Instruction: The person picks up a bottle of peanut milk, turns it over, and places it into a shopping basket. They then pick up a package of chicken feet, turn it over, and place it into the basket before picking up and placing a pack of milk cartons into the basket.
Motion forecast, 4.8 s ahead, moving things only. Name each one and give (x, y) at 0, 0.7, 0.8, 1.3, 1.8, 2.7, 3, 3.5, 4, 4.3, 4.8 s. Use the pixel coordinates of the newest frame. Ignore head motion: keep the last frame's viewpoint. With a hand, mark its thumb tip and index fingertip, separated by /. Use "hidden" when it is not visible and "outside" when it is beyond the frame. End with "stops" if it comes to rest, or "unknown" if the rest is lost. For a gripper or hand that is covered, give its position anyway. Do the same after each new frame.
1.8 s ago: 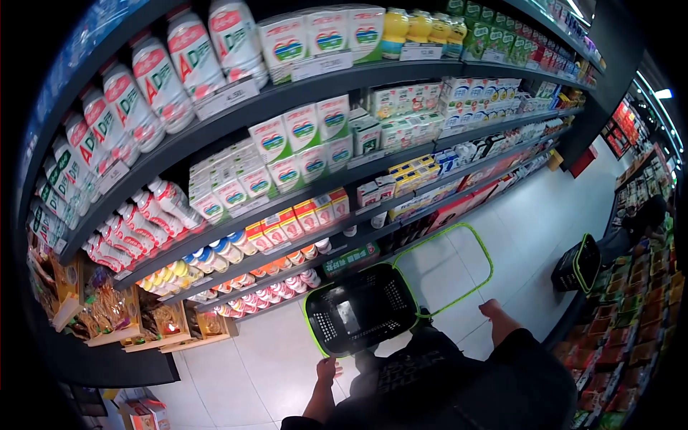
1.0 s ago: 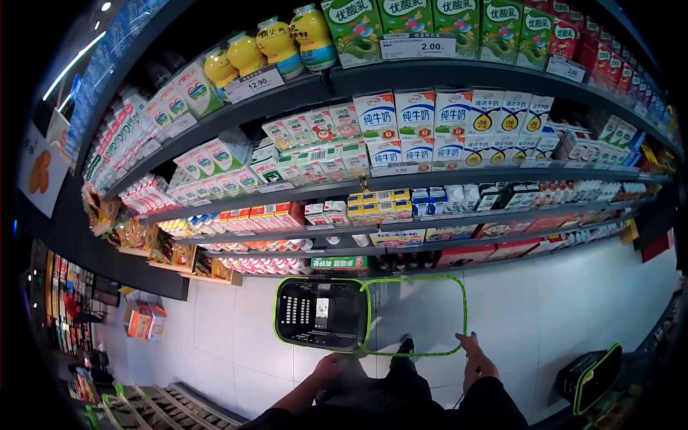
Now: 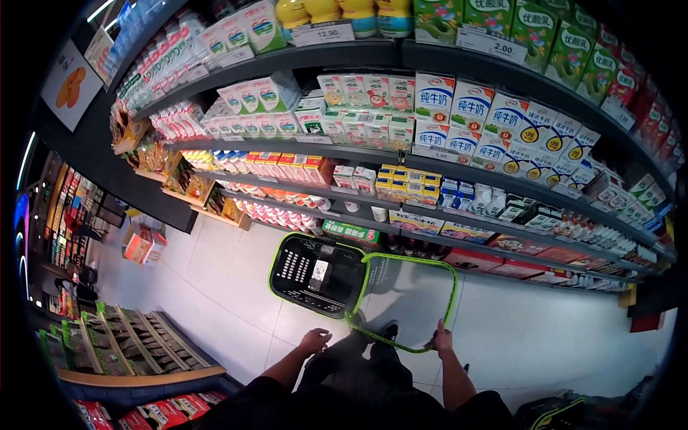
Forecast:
black shopping basket with green rim and handle: (318, 275) (312, 278) (312, 279) (325, 285) (350, 295) (386, 309) (384, 307) (380, 300) (396, 306) stops
four-pack of cartoon AD milk cartons: (367, 91) (367, 91) (367, 91) (367, 91) (367, 91) (367, 91) (367, 91) (367, 91) (367, 91) (360, 88) (353, 104)
left hand: (331, 336)/(328, 334) (328, 321)/(327, 321) (325, 320)/(325, 321) (352, 333)/(350, 333) (379, 346)/(375, 346) (372, 350)/(368, 349) (366, 341)/(365, 343) (339, 317)/(338, 317) (332, 111)/(328, 81) (336, 102)/(332, 72) (321, 112)/(324, 93)
right hand: (441, 320)/(435, 335) (433, 325)/(429, 342) (434, 324)/(429, 342) (447, 326)/(442, 342) (471, 333)/(467, 349) (514, 344)/(508, 360) (520, 343)/(516, 353) (505, 349)/(504, 358) (404, 176)/(407, 157) (374, 100)/(371, 77) (383, 115)/(377, 95)

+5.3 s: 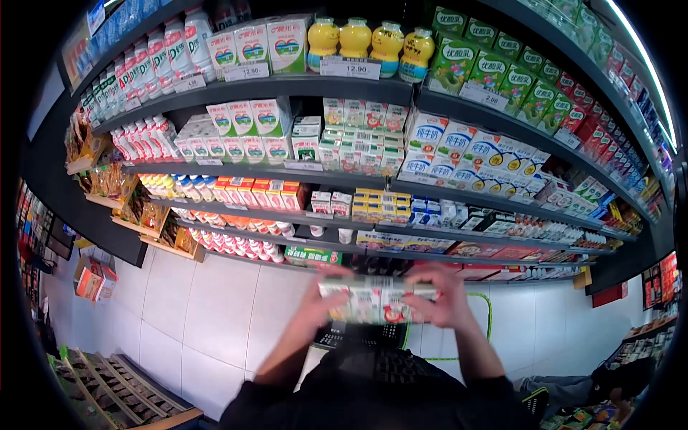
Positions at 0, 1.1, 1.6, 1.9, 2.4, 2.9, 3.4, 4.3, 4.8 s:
four-pack of cartoon AD milk cartons: (376, 301) (425, 252) (471, 248) (481, 256) (477, 278) (453, 284) (440, 282) (407, 308) (401, 314)
left hand: (345, 295)/(348, 275) (396, 286)/(381, 244) (449, 287)/(428, 245) (456, 294)/(436, 252) (450, 313)/(437, 272) (423, 318)/(409, 281) (412, 316)/(397, 280) (437, 335)/(419, 263) unknown
right hand: (409, 297)/(416, 281) (501, 258)/(487, 224) (533, 271)/(517, 223) (543, 284)/(526, 233) (536, 305)/(518, 262) (515, 308)/(495, 271) (502, 298)/(487, 270) (424, 347)/(437, 313) (433, 347)/(462, 311)

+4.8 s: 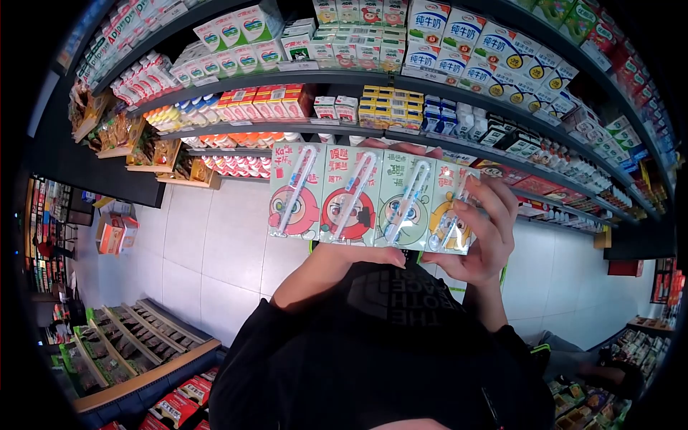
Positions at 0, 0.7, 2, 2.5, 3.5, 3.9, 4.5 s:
black shopping basket with green rim and handle: (409, 258) (409, 258) (409, 258) (409, 258) (409, 258) (379, 232) (393, 233)
four-pack of cartoon AD milk cartons: (373, 198) (367, 190) (353, 219) (349, 231) (355, 231) stops
right hand: (420, 254)/(459, 204) (413, 250)/(453, 199) (362, 219)/(364, 217) (350, 230)/(359, 230) (482, 259)/(491, 254) (499, 270)/(516, 269) (505, 270)/(516, 272)

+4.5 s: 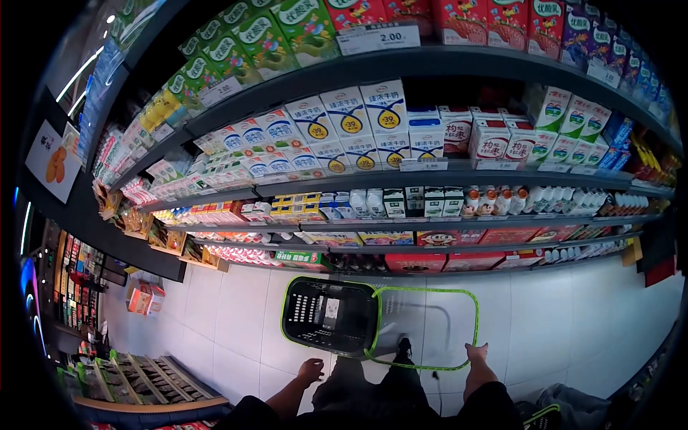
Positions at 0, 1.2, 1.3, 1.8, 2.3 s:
black shopping basket with green rim and handle: (330, 316) (310, 312) (311, 312) (316, 314) (326, 318)
left hand: (324, 364)/(324, 362) (378, 364)/(378, 355) (383, 370)/(384, 362) (399, 386)/(396, 383) (433, 384)/(423, 384)
right hand: (467, 345)/(488, 344) (403, 331)/(406, 348) (400, 335)/(403, 352) (402, 344)/(406, 357) (436, 344)/(431, 359)

